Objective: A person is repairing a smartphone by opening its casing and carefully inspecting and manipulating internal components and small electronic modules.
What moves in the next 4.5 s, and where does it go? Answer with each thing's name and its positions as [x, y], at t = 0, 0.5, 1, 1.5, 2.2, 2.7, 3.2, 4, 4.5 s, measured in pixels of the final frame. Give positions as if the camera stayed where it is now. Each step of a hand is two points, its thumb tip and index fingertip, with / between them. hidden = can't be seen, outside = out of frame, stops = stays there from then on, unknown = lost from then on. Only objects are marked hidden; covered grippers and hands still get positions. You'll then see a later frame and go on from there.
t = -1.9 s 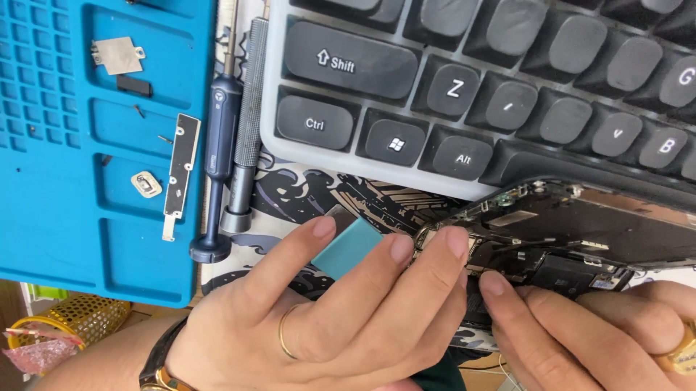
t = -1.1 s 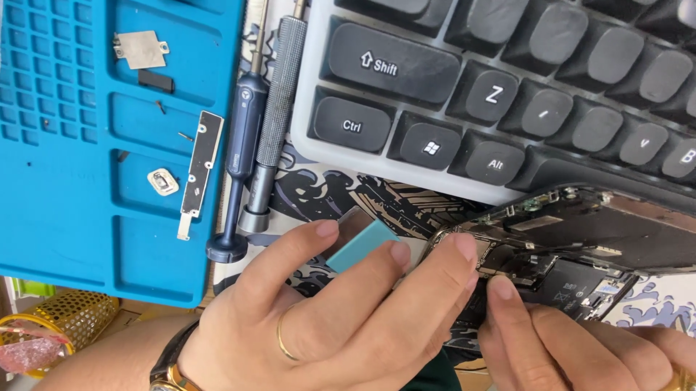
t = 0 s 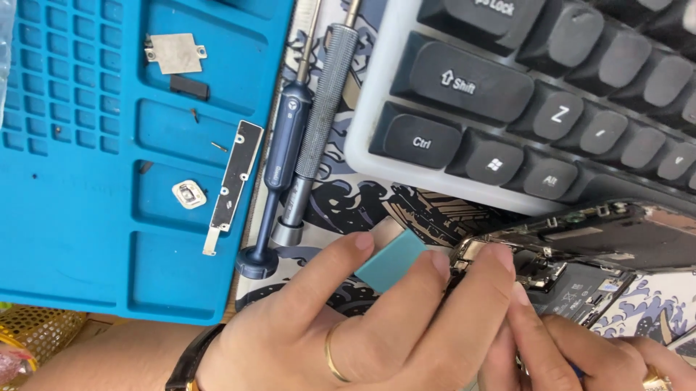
black smartphone: [565, 266] [569, 254] [567, 256] [563, 267] [569, 273] [579, 277] [578, 270] [602, 270] [576, 270]
left hand: [502, 329]/[491, 297] [506, 363]/[520, 296] [498, 348]/[516, 291] [495, 346]/[504, 285] [499, 332]/[499, 270] [511, 319]/[501, 277] [519, 359]/[492, 293] [536, 351]/[500, 307] [511, 366]/[523, 289]

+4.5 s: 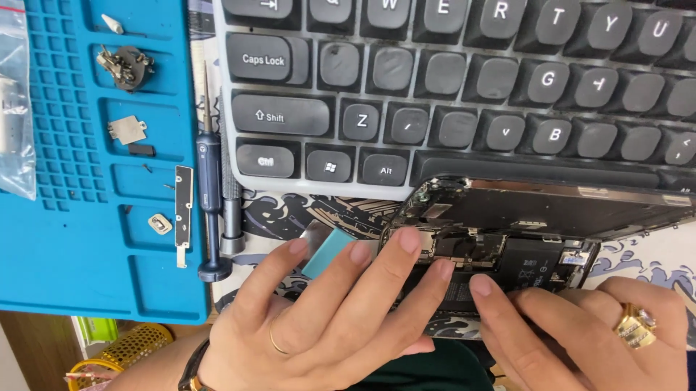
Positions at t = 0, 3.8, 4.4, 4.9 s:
black smartphone: [517, 241] [568, 266] [571, 247] [539, 272]
left hand: [448, 340]/[445, 264] [470, 306]/[487, 278] [509, 309]/[443, 202] [464, 293]/[505, 296]
right hand: [490, 304]/[477, 282] [549, 283]/[558, 255] unknown

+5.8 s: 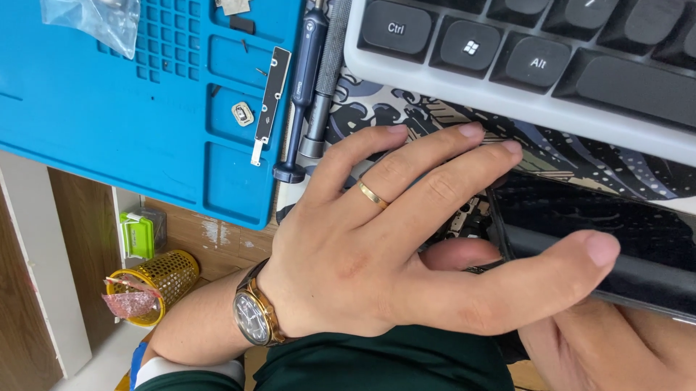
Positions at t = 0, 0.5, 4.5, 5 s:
black smartphone: [604, 234] [596, 231] outside [659, 293]
left hand: [485, 268]/[593, 241] [485, 232]/[590, 248] [570, 265]/[613, 233] [490, 280]/[580, 259]
right hand: [502, 233]/[519, 236] [553, 265]/[538, 226] unknown

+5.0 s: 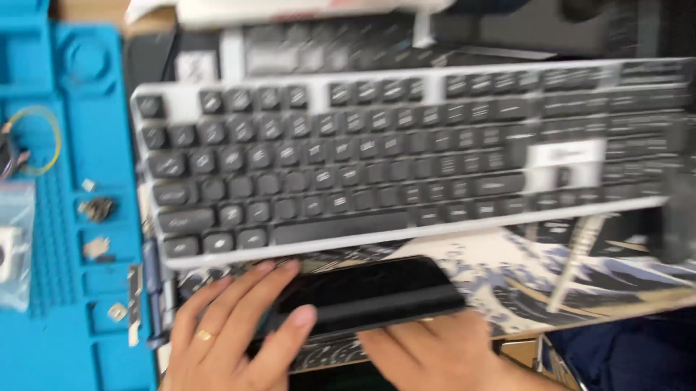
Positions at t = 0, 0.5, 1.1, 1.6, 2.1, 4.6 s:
black smartphone: [364, 299] outside [361, 324] [371, 320] [370, 324] [344, 245]
right hand: [362, 343]/[346, 308] outside/[522, 373] [450, 345]/[423, 290] [462, 333]/[428, 275] [450, 343]/[416, 280] unknown

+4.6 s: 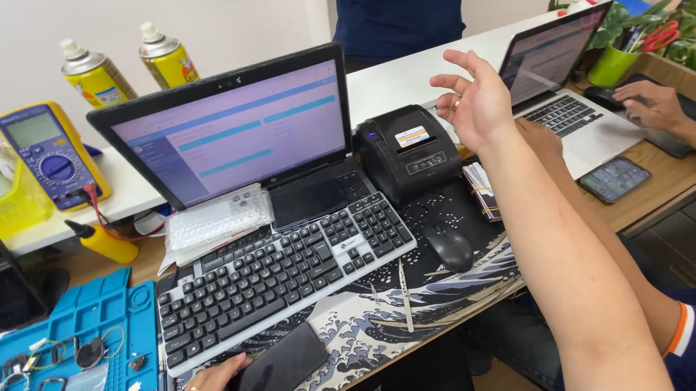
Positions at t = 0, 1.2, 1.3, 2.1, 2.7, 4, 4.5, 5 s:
black wireless earbud: hidden hidden hidden [408, 53] [407, 73] [417, 92] [403, 109] [404, 128]
right hand: [469, 54]/[444, 56] [433, 6]/[406, 13] [428, 11]/[404, 18] [416, 61]/[416, 62] [417, 79]/[413, 76] [423, 98]/[419, 87] [419, 117]/[418, 95] [415, 139]/[413, 124]

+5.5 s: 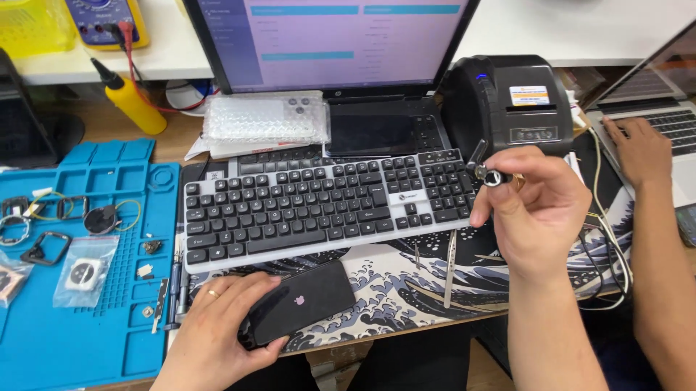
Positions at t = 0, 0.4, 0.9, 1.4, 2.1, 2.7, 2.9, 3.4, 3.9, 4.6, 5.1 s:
black smartphone: [298, 302] [298, 299] [302, 294] stops
black wireless earbud: [485, 171] [378, 252] [370, 284] [315, 323] [313, 320] [317, 316] [320, 314] [317, 312] [317, 311] [316, 317] [320, 328]
left hand: [284, 340]/[277, 278] [282, 329]/[277, 276] [279, 326]/[275, 273] [309, 341]/[292, 295] [296, 331]/[288, 311] [280, 329]/[283, 311] [277, 331]/[281, 312] [269, 333]/[277, 321] [267, 332]/[277, 321] [283, 331]/[281, 318] [293, 333]/[288, 311]
right hand: [496, 188]/[503, 169] [388, 263]/[391, 249] [375, 296]/[383, 281] [333, 328]/[334, 315] [332, 325]/[336, 313] [346, 328]/[356, 305] [349, 322]/[361, 304] [347, 325]/[364, 304] [347, 324]/[365, 304] [338, 330]/[348, 313] [336, 328]/[350, 317]

